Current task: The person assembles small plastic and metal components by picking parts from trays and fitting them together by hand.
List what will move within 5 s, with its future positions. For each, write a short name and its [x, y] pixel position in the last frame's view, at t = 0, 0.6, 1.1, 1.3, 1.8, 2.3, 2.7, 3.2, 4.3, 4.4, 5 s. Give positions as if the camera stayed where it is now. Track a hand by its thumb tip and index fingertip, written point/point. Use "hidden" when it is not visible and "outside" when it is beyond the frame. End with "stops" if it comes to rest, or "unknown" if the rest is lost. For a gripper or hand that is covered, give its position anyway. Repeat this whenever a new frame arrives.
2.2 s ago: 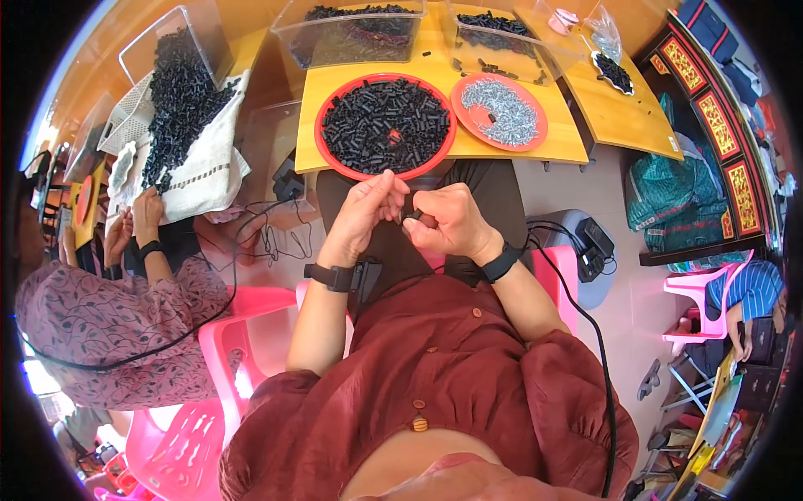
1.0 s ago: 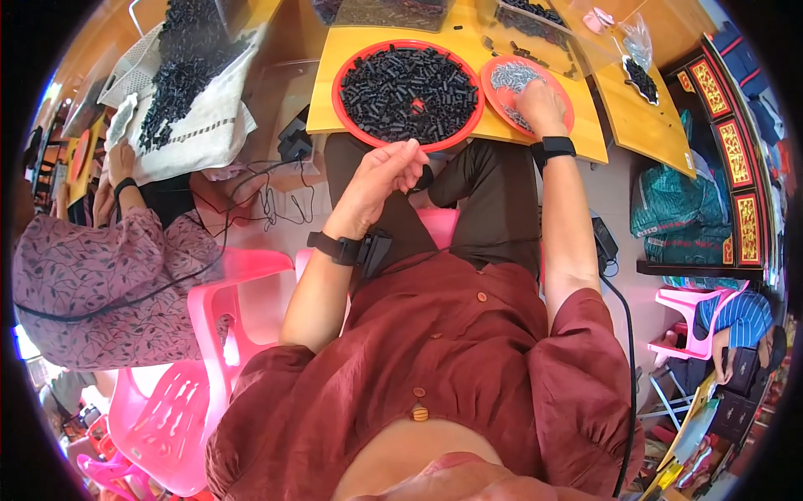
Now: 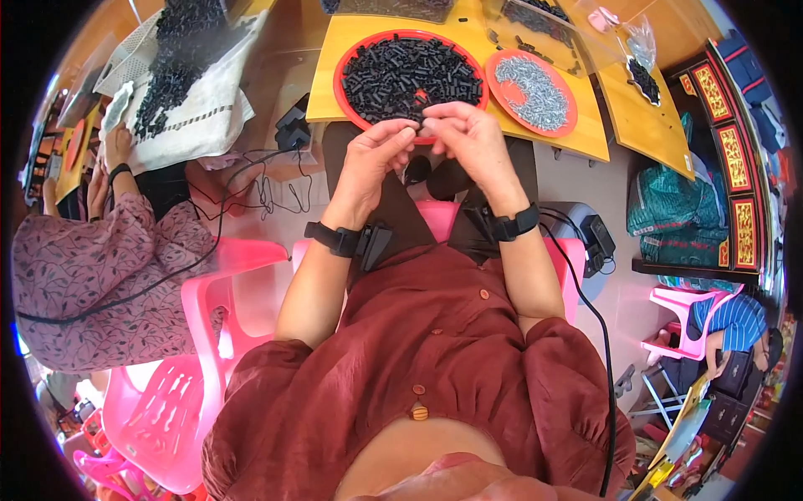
small black plastic sleeve: [418, 128] hidden hidden hidden hidden [404, 120] [404, 120] [405, 122] [381, 112] [379, 111] [393, 118]
tiny silver metal part: hidden hidden hidden hidden hidden [476, 73] [410, 121] hidden hidden hidden hidden
left hand: [406, 132]/[414, 126] [403, 128]/[410, 124] [400, 128]/[409, 123] [400, 127]/[408, 123] [400, 127]/[407, 122] [392, 120]/[405, 116] [388, 117]/[403, 110] [393, 120]/[408, 118] unknown
right hand: [435, 122]/[430, 114] [511, 95]/[516, 95] [504, 85]/[507, 82] [503, 83]/[509, 79] [508, 89]/[513, 85] [486, 79]/[481, 72] [421, 123]/[412, 102] [413, 128]/[414, 104] [431, 84]/[430, 84] [425, 89]/[429, 83] [401, 103]/[407, 100]

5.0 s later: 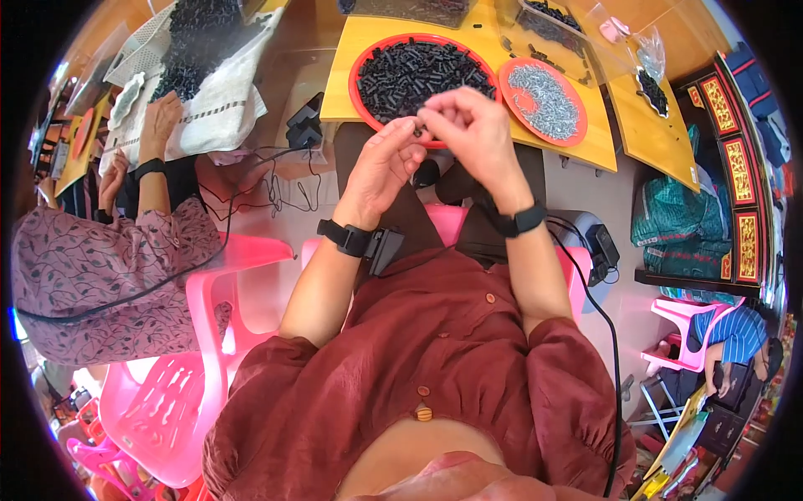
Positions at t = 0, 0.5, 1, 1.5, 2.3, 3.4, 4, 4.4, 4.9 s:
small black plastic insert: [423, 115] hidden hidden hidden [425, 133] [419, 139] [423, 141] hidden hidden
right hand: [427, 116]/[433, 112] [428, 139]/[434, 128] [429, 137]/[430, 126] [433, 136]/[429, 121] [431, 145]/[433, 132] [429, 149]/[435, 144] [427, 152]/[433, 153] stops

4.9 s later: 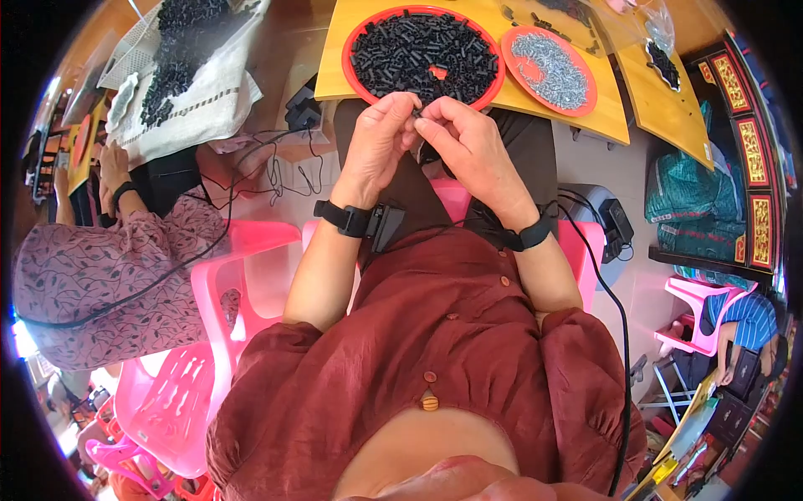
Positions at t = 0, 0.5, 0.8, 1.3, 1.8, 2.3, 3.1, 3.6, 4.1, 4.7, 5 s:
small black plastic sleeve: [415, 113] [413, 112] [414, 112] [414, 116] [421, 107] [426, 113] [423, 119] [427, 115] [449, 139] [451, 151] [453, 147]
left hand: [403, 96]/[416, 104] [398, 94]/[412, 102] [402, 95]/[414, 103] [403, 99]/[413, 101] [408, 100]/[423, 97] [417, 105]/[430, 103] [409, 104]/[428, 102] [415, 104]/[435, 119] [442, 126]/[458, 143] [443, 136]/[461, 150] [427, 111]/[457, 130]
right hand: [422, 129]/[430, 128] [419, 127]/[425, 131] [419, 125]/[429, 128] [415, 131]/[425, 132] [427, 124]/[435, 130] [429, 127]/[438, 131] [423, 140]/[425, 99] [426, 134]/[432, 100] [447, 155]/[464, 138] [445, 164]/[464, 152] [443, 156]/[450, 138]

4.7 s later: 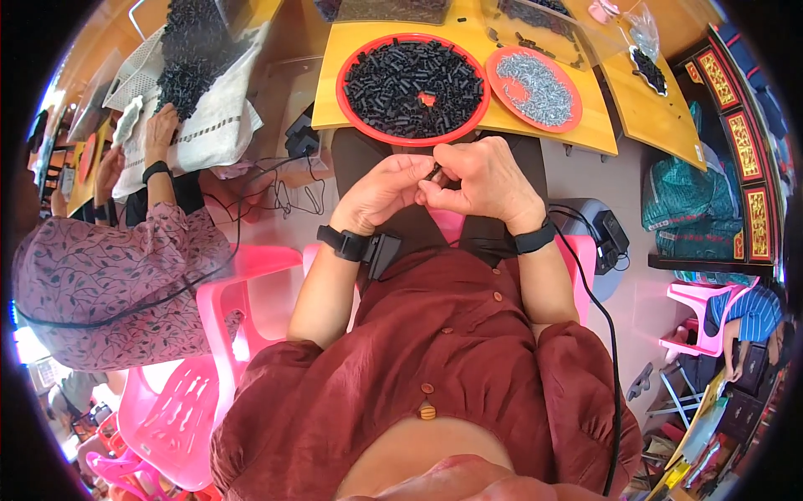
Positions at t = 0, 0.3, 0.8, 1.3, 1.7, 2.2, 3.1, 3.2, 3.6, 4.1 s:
small black plastic sleeve: [434, 173] [434, 169] [425, 200] hidden hidden hidden hidden hidden hidden hidden
left hand: [426, 159]/[445, 171] [411, 137]/[439, 153] [398, 125]/[424, 145] [403, 124]/[421, 144] [402, 126]/[420, 146] [400, 126]/[419, 146] [401, 126]/[419, 146] [401, 126]/[418, 145] [400, 126]/[417, 145] [396, 124]/[412, 116]
right hand: [429, 185]/[446, 173] [426, 177]/[432, 161] [417, 196]/[448, 189] [454, 68]/[459, 66] [451, 76]/[441, 74] [434, 89]/[422, 87] [422, 98]/[417, 95] [422, 101]/[418, 95] [415, 103]/[416, 96] [412, 125]/[417, 130]

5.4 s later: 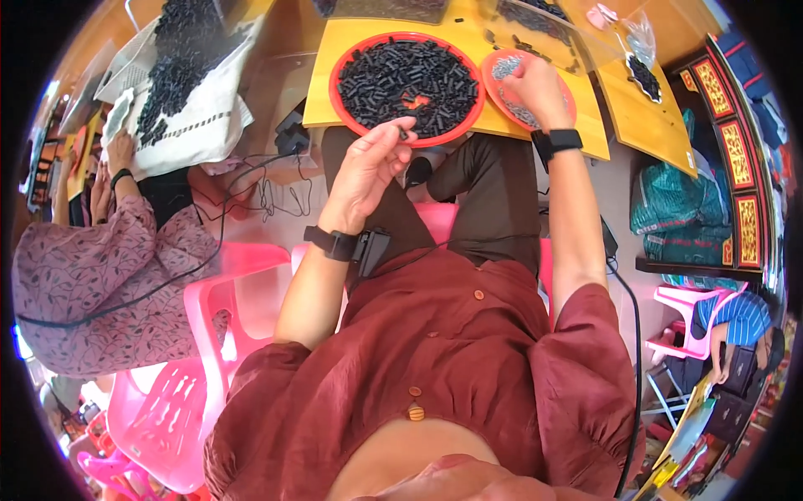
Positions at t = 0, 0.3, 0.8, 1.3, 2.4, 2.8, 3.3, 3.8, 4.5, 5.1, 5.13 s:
small black plastic sleeve: [404, 134] [402, 131] [405, 132] [398, 127] [369, 116] [359, 112] [357, 113] stops
tiny silver metal part: hidden [428, 125] [409, 136] hidden hidden hidden hidden hidden hidden hidden hidden
right hand: [508, 82]/[518, 84] [437, 127]/[439, 126] [416, 140]/[418, 123] [415, 126]/[425, 111] [439, 76]/[436, 72] [420, 89]/[414, 82] [444, 79]/[439, 73] [418, 92]/[412, 89] [432, 80]/[429, 77] [411, 93]/[409, 89] [409, 92]/[408, 89]

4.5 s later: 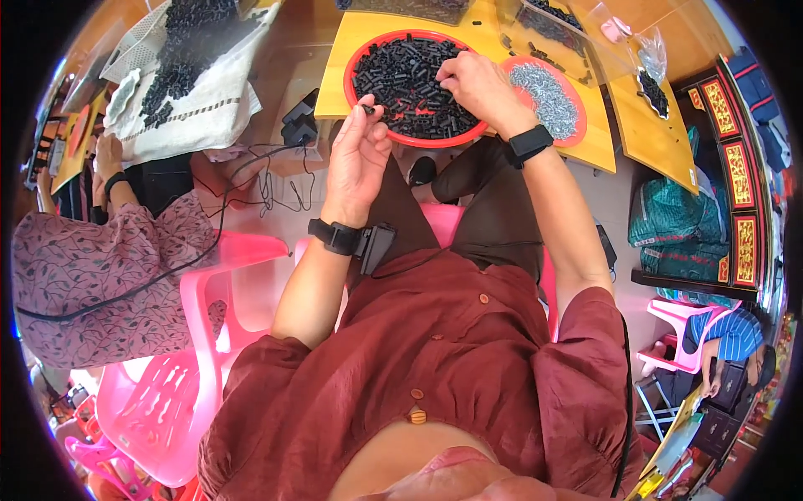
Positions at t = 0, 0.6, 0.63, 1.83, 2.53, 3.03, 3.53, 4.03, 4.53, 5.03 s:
small black plastic sleeve: [369, 109] [368, 113] [368, 113] [395, 118] [406, 123] [415, 130] [414, 127] [418, 136] [436, 152] [454, 168]
left hand: [353, 110]/[369, 99] [350, 114]/[366, 102] [351, 114]/[366, 102] [378, 115]/[395, 105] [390, 119]/[404, 110] [403, 122]/[415, 120] [398, 116]/[414, 111] [408, 128]/[412, 114] [428, 142]/[441, 159] [439, 150]/[452, 171]
right hand: [449, 81]/[446, 77] [426, 92]/[424, 88] [425, 91]/[424, 88] [414, 131]/[417, 128] [416, 133]/[426, 106] [420, 139]/[435, 110] [421, 137]/[434, 100] [422, 155]/[428, 129] [437, 169]/[452, 148] [444, 178]/[469, 172]

